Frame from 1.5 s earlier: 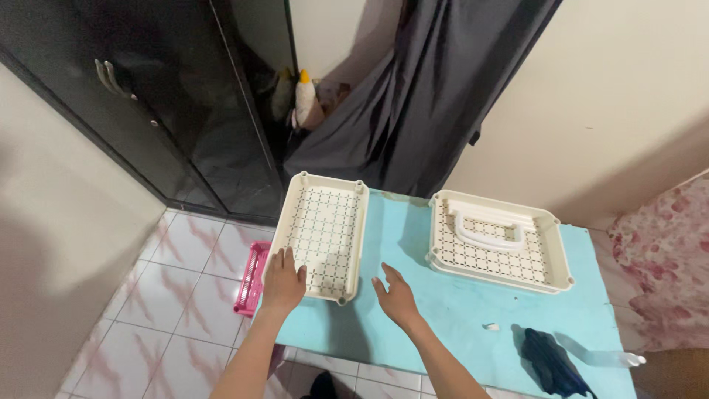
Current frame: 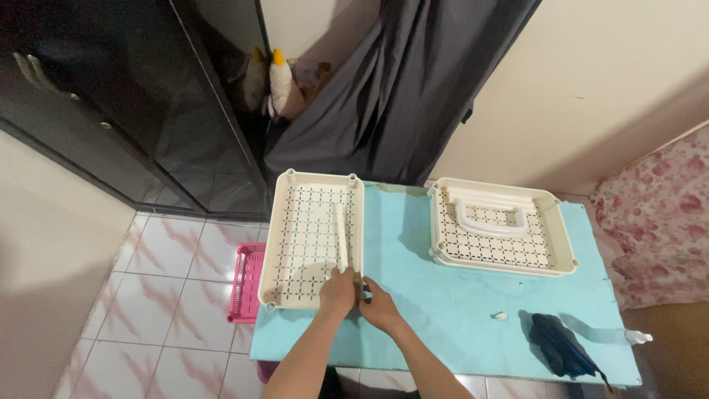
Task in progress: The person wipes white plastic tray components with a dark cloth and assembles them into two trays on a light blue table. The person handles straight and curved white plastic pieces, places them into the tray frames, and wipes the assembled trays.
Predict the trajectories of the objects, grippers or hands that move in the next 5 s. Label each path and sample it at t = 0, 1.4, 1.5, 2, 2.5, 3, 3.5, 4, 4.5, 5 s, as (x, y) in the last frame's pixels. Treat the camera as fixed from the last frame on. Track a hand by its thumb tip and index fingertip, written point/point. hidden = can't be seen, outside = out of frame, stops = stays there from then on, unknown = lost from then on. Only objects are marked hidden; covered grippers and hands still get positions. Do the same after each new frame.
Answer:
straight white plastic rod: (342, 244) (520, 309) (522, 310) (527, 297) (527, 317) (532, 313) (541, 325) (510, 279) (506, 270) (536, 321)
dark cloth: (561, 346) (551, 335) (544, 333) (549, 328) (560, 307) (585, 289) (570, 311) (549, 334) (559, 344) (591, 294)
left hand: (351, 282)/(349, 274) (520, 316)/(517, 311) (523, 316)/(520, 310) (516, 322)/(512, 308) (519, 349)/(519, 320) (515, 346)/(515, 318) (498, 336)/(507, 322) (528, 317)/(507, 294) (496, 306)/(491, 296) (522, 354)/(516, 332)
right hand: (361, 301)/(365, 276) (537, 343)/(550, 320) (538, 348)/(546, 323) (557, 351)/(560, 320) (555, 332)/(565, 299) (569, 314)/(592, 279) (573, 326)/(574, 304) (542, 333)/(554, 320) (557, 356)/(564, 322) (583, 317)/(597, 288)

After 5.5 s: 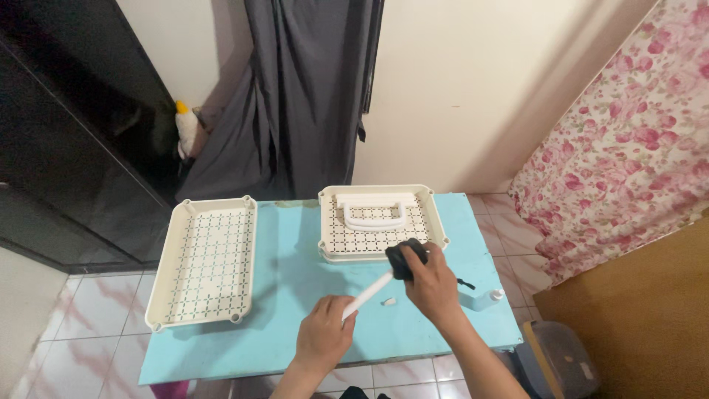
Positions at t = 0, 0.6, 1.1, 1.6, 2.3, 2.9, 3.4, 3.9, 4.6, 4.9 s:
straight white plastic rod: (369, 293) (373, 299) (378, 294) (377, 291) (388, 294) (359, 272) (343, 246) (373, 296) (382, 304) (382, 306)
dark cloth: (404, 258) (409, 263) (386, 284) (412, 269) (370, 295) (413, 305) (385, 315) (388, 282) (380, 298) (372, 304)
left hand: (354, 316)/(349, 301) (352, 324)/(354, 323) (352, 313)/(350, 299) (346, 305)/(342, 304) (363, 313)/(350, 287) (321, 271)/(290, 254) (340, 275)/(340, 274) (353, 316)/(351, 307) (362, 321)/(353, 327) (355, 329)/(353, 315)
right hand: (408, 277)/(403, 248) (418, 273)/(408, 252) (394, 290)/(389, 273) (419, 277)/(416, 260) (382, 310)/(377, 290) (406, 304)/(412, 291) (380, 323)/(382, 296) (398, 285)/(395, 275) (391, 301)/(384, 286) (380, 309)/(381, 299)

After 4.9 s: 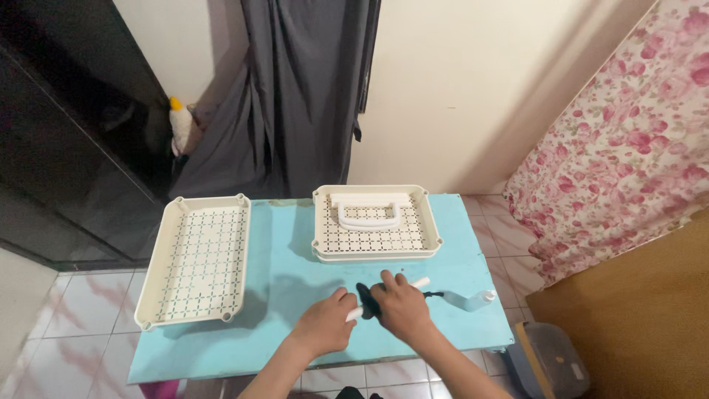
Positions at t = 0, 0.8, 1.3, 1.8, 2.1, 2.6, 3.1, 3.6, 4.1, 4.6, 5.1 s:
straight white plastic rod: (379, 303) (346, 270) (366, 257) (370, 294) (378, 284) (380, 285) (375, 291) (376, 295) (374, 281) (372, 297) (384, 302)
dark cloth: (369, 300) (375, 325) (381, 299) (404, 262) (368, 294) (368, 295) (399, 266) (414, 256) (348, 325) (421, 255) (365, 310)
left hand: (352, 325)/(350, 311) (364, 293)/(362, 292) (352, 282)/(352, 279) (353, 318)/(356, 303) (356, 315)/(353, 301) (358, 311)/(358, 309) (356, 315)/(361, 302) (357, 322)/(367, 311) (339, 295)/(349, 300) (355, 318)/(350, 311) (353, 323)/(353, 311)
right hand: (377, 306)/(378, 296) (363, 318)/(373, 307) (383, 313)/(387, 278) (413, 269)/(403, 247) (377, 308)/(364, 279) (383, 312)/(368, 286) (407, 284)/(399, 254) (420, 275)/(414, 247) (363, 345)/(343, 320) (428, 269)/(421, 241) (374, 316)/(369, 302)

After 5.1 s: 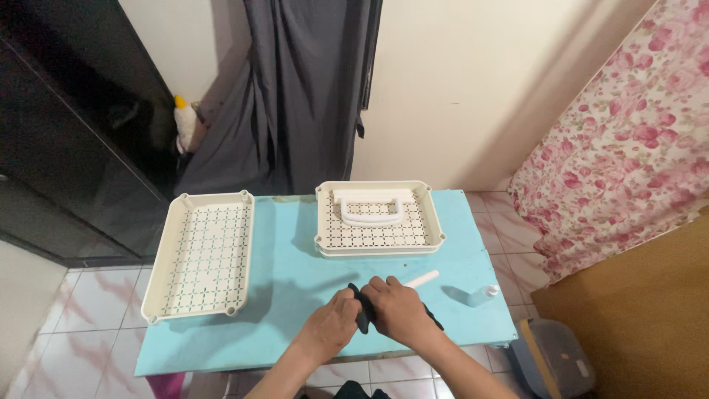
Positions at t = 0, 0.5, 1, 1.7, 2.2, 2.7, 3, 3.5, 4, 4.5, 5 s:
straight white plastic rod: (383, 299) (372, 297) (357, 279) (391, 259) (382, 217) (373, 202) stops
dark cloth: (364, 307) (406, 283) (426, 305) (440, 306) stops
left hand: (353, 320)/(353, 309) (341, 304)/(332, 307) (327, 292)/(322, 291) (355, 267)/(343, 256) (344, 227)/(331, 210) (341, 208)/(330, 193) (344, 212)/(332, 198) (349, 212)/(339, 193) (364, 251)/(349, 227) (349, 284)/(331, 258) (253, 295)/(234, 277)
right hand: (374, 314)/(369, 299) (414, 288)/(408, 272) (423, 303)/(430, 283) (445, 260)/(444, 255) (429, 224)/(431, 216) (408, 212)/(415, 196) (407, 212)/(414, 197) (410, 218)/(421, 194) (420, 264)/(437, 231) (402, 287)/(417, 248) (318, 292)/(329, 257)

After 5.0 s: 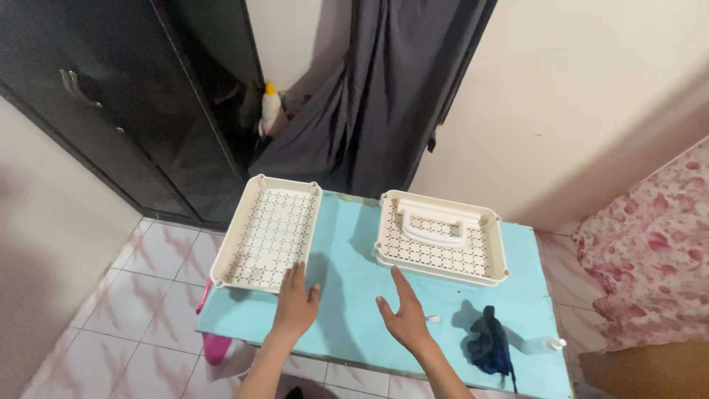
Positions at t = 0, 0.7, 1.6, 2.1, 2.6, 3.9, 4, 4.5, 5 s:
dark cloth: (491, 344) (491, 344) (491, 344) (491, 344) (494, 350) (444, 271) (468, 246) (434, 249) (448, 270)
cream perforated plastic tray: (269, 235) (274, 241) (366, 251) (427, 290) (421, 304) (449, 312) (455, 318) (461, 318) (451, 319)
left hand: (314, 287)/(299, 265) (230, 287)/(223, 274) (313, 257)/(308, 256) (385, 285)/(388, 293) (376, 298)/(379, 308) (391, 299)/(405, 303) (395, 300)/(409, 305) (399, 305)/(404, 306) (389, 305)/(402, 306)
right hand: (379, 300)/(395, 268) (302, 290)/(312, 279) (411, 324)/(415, 309) (492, 355)/(488, 346) (488, 338)/(502, 325) (458, 295)/(447, 266) (468, 272)/(462, 244) (444, 268)/(436, 238) (454, 297)/(450, 268)

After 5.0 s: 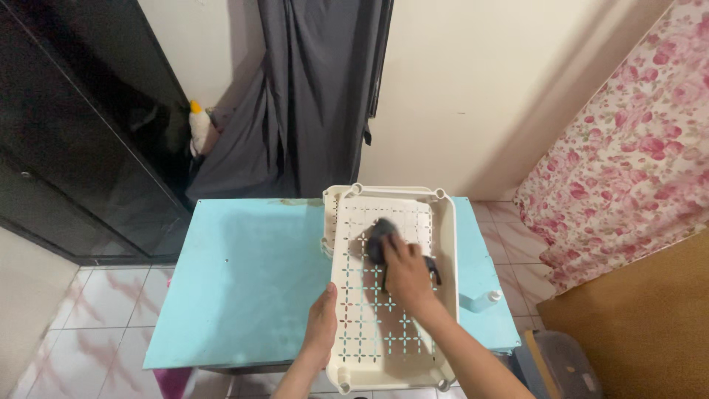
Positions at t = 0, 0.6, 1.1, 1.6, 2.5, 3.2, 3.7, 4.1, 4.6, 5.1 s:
dark cloth: (383, 243) (407, 221) (353, 253) (338, 309) (346, 350) (417, 309) (461, 280) (472, 258) (443, 253) (404, 254)
cream perforated plastic tray: (392, 287) (393, 285) (395, 284) (382, 266) (396, 266) (352, 240) (370, 253) (376, 283) (396, 292) (402, 294)
left hand: (331, 285)/(348, 286) (331, 282)/(352, 284) (327, 277)/(346, 281) (317, 265)/(341, 273) (341, 260)/(353, 271) (303, 272)/(322, 260) (260, 277)/(299, 263) (297, 254)/(312, 259) (305, 264)/(325, 267) (312, 265)/(331, 266)
right hand: (393, 266)/(385, 240) (408, 245)/(407, 215) (369, 273)/(357, 246) (351, 330)/(345, 317) (355, 362)/(347, 344) (403, 306)/(413, 297) (447, 282)/(455, 265) (457, 263)/(463, 249) (439, 268)/(451, 255) (413, 276)/(410, 249)

